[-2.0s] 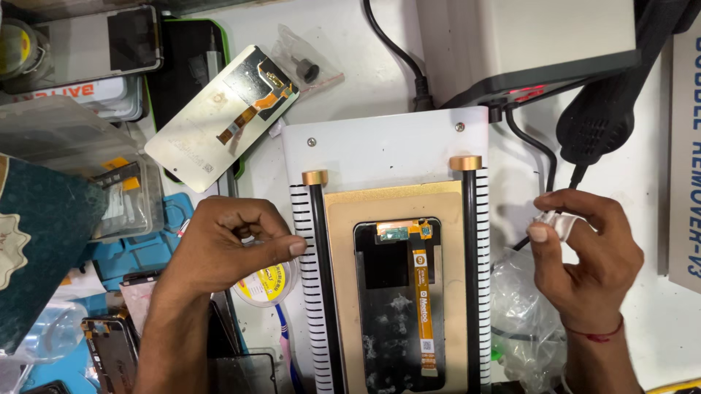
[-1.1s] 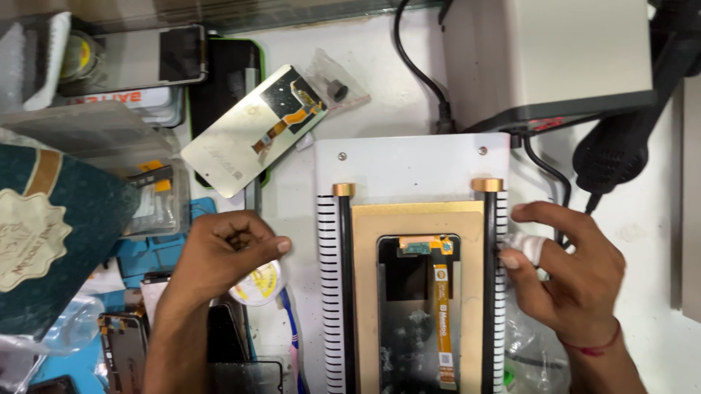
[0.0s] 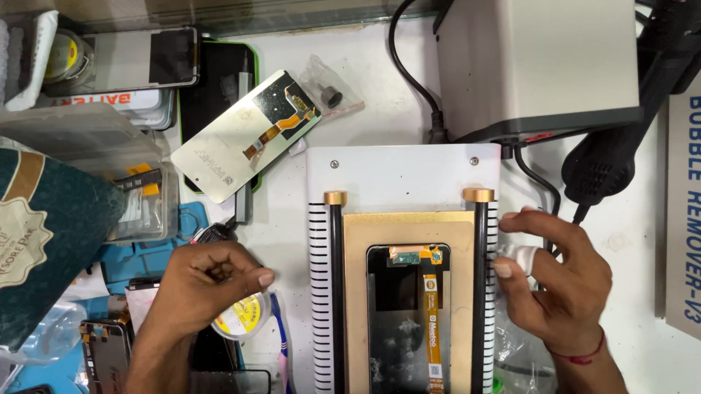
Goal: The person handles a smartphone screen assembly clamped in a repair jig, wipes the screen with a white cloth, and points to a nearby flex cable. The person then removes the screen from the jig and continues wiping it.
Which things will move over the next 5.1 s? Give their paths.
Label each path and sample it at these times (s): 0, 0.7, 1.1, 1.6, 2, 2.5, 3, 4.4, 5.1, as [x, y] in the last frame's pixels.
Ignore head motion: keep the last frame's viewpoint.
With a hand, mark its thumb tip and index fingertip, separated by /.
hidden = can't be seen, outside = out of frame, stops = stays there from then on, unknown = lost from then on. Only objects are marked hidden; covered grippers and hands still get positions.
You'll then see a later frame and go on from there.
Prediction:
white cloth: [518, 257] [532, 258] [562, 280] [532, 268] [505, 251] [536, 264] [567, 282] [556, 287] [592, 189]
wire spool with yellow label: [240, 314] [252, 291] [287, 289] [252, 297] [238, 316] [251, 305] [283, 295] [282, 293] [287, 297]
left hand: [267, 277]/[257, 280] [277, 254]/[269, 255] [323, 258]/[311, 259] [283, 265]/[270, 269] [262, 279]/[255, 280] [282, 268]/[272, 270] [318, 262]/[304, 265] [317, 258]/[303, 261] [319, 266]/[311, 267]
right hand: [495, 256]/[508, 261] [508, 256]/[525, 267] [542, 269]/[548, 286] [506, 260]/[512, 264] [478, 246]/[511, 269] [516, 259]/[528, 266] [549, 276]/[552, 285] [532, 298]/[544, 290] [640, 238]/[570, 175]

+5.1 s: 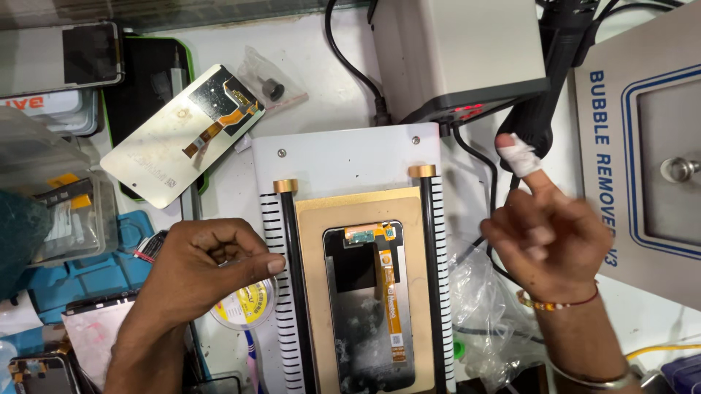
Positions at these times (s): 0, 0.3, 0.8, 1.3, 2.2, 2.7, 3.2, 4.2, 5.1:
white cloth: [519, 156] [580, 164] [505, 176] [478, 241] [473, 239] [485, 236] [441, 233] [490, 234] [474, 232]
wire spool with yellow label: [242, 301] [239, 303] [243, 299] [228, 297] [225, 296] [237, 285] [193, 295] [234, 287] [218, 285]
left hand: [274, 264]/[266, 266] [271, 263]/[264, 266] [276, 262]/[266, 263] [261, 261]/[251, 263] [256, 260]/[246, 261] [254, 225]/[244, 205] [182, 230]/[157, 189] [240, 214]/[213, 156] [225, 217]/[202, 164]
right hand: [562, 196]/[501, 146] [663, 207]/[577, 155] [464, 216]/[495, 180] [459, 260]/[493, 254] [476, 259]/[479, 253] [491, 252]/[491, 249] [446, 270]/[452, 244] [498, 247]/[493, 242] [486, 259]/[471, 240]

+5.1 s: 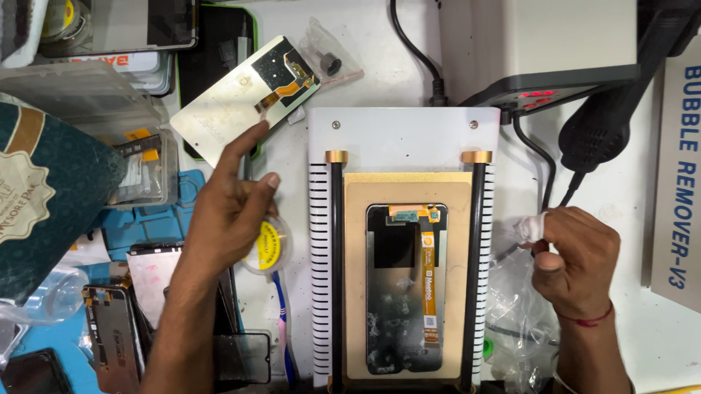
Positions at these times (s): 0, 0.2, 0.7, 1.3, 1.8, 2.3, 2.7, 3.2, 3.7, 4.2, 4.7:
white cloth: [530, 229] [553, 238] [526, 226] [515, 228] [556, 243] [516, 216] [508, 223] [525, 224] [508, 222] [514, 221] [504, 216]
wire spool with yellow label: [264, 245] [287, 243] [257, 248] [251, 262] [286, 267] [245, 284] [242, 281] [279, 255] [260, 246] [264, 243] [280, 244]
left hand: [277, 181]/[262, 127] [308, 175]/[299, 117] [267, 184]/[238, 121] [262, 201]/[237, 146] [307, 200]/[284, 133] [255, 220]/[226, 163] [250, 218]/[223, 163] [297, 189]/[273, 124] [265, 186]/[238, 126] [269, 184]/[244, 124] [291, 181]/[262, 113]
right hand: [544, 257]/[523, 238] [565, 256]/[546, 247] [541, 259]/[518, 234] [519, 254]/[516, 242] [568, 258]/[551, 253] [529, 248]/[511, 226] [508, 249]/[514, 236] [538, 236]/[521, 238] [517, 261]/[506, 236] [514, 248]/[505, 229] [508, 241]/[513, 230]

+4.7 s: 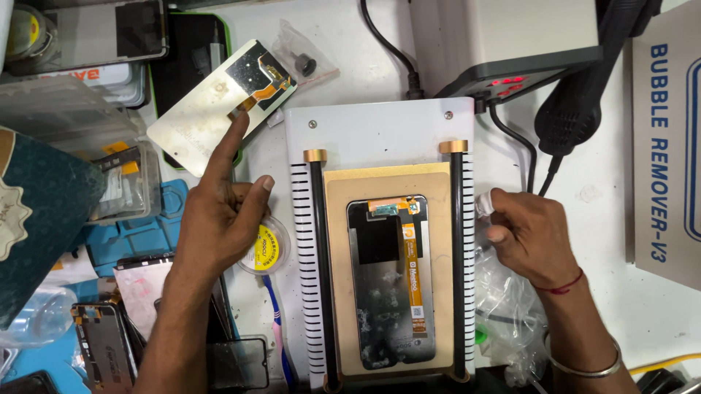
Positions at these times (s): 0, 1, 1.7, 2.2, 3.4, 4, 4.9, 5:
white cloth: [484, 204] [490, 198] [486, 194] [491, 202] [478, 206] [524, 233] [471, 210] [474, 211]
wire spool with yellow label: [262, 247] [256, 239] [240, 241] [233, 242] [220, 260] [261, 266] [217, 259] [217, 257]
left hand: [268, 184]/[233, 117] [265, 179]/[232, 111] [246, 181]/[214, 115] [237, 181]/[194, 119] [223, 205]/[185, 144] [272, 199]/[237, 129] [204, 202]/[158, 153] [204, 196]/[158, 147]
right hand: [487, 228]/[495, 217] [495, 213]/[484, 204] [503, 210]/[485, 203] [496, 220]/[483, 199] [475, 226]/[489, 213] [530, 240]/[532, 249] [467, 235]/[490, 229] [471, 235]/[493, 229]

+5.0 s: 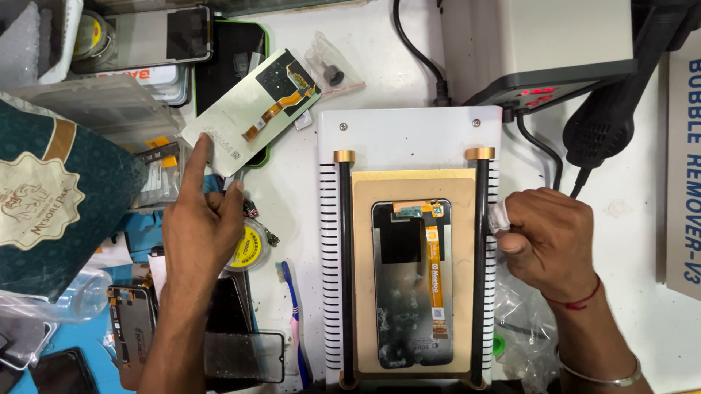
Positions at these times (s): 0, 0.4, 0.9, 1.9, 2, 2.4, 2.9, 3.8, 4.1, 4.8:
white cloth: [499, 217] [547, 231] [534, 221] [554, 230] [560, 235] [538, 229] [502, 214] [536, 231] [503, 220] [555, 239]
wire spool with yellow label: [243, 247] [288, 239] [274, 247] [293, 245] [297, 248] [274, 249] [248, 260] [274, 239] [243, 262] [295, 241]
left hand: [236, 188]/[198, 139] [292, 179]/[256, 115] [277, 189]/[248, 127] [301, 183]/[268, 118] [307, 186]/[271, 119] [281, 193]/[249, 131] [247, 204]/[209, 155] [283, 179]/[255, 113] [243, 203]/[211, 152] [310, 180]/[284, 117]
right hand: [497, 239]/[517, 237] [558, 237]/[550, 247] [542, 233]/[528, 227] [566, 233]/[564, 254] [575, 240]/[565, 252] [557, 243]/[530, 237] [508, 233]/[510, 227] [553, 251]/[534, 240] [498, 253]/[533, 241] [557, 250]/[557, 255]

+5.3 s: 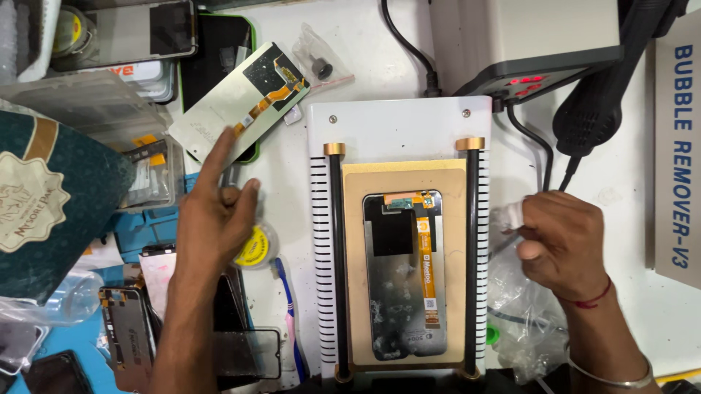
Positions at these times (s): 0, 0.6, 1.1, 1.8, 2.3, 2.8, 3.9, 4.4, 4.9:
white cloth: [512, 216] [506, 216] [549, 251] [494, 205] [541, 221] [537, 215] [544, 229] [499, 209] [491, 213]
wire spool with yellow label: [252, 245] [251, 255] [283, 250] [235, 272] [265, 261] [265, 261] [272, 252] [246, 273] [240, 265]
left hand: [256, 187]/[223, 130] [255, 197]/[218, 141] [300, 187]/[260, 116] [236, 216]/[195, 166] [276, 199]/[240, 134] [270, 204]/[237, 152] [281, 190]/[243, 128] [250, 217]/[216, 164] [241, 210]/[205, 160]
right hand: [520, 247]/[512, 229] [512, 244]/[507, 225] [560, 269]/[543, 257] [501, 233]/[507, 217] [545, 229]/[544, 228] [562, 241]/[535, 227] [560, 248]/[544, 244] [512, 231]/[503, 218] [503, 243]/[505, 231]

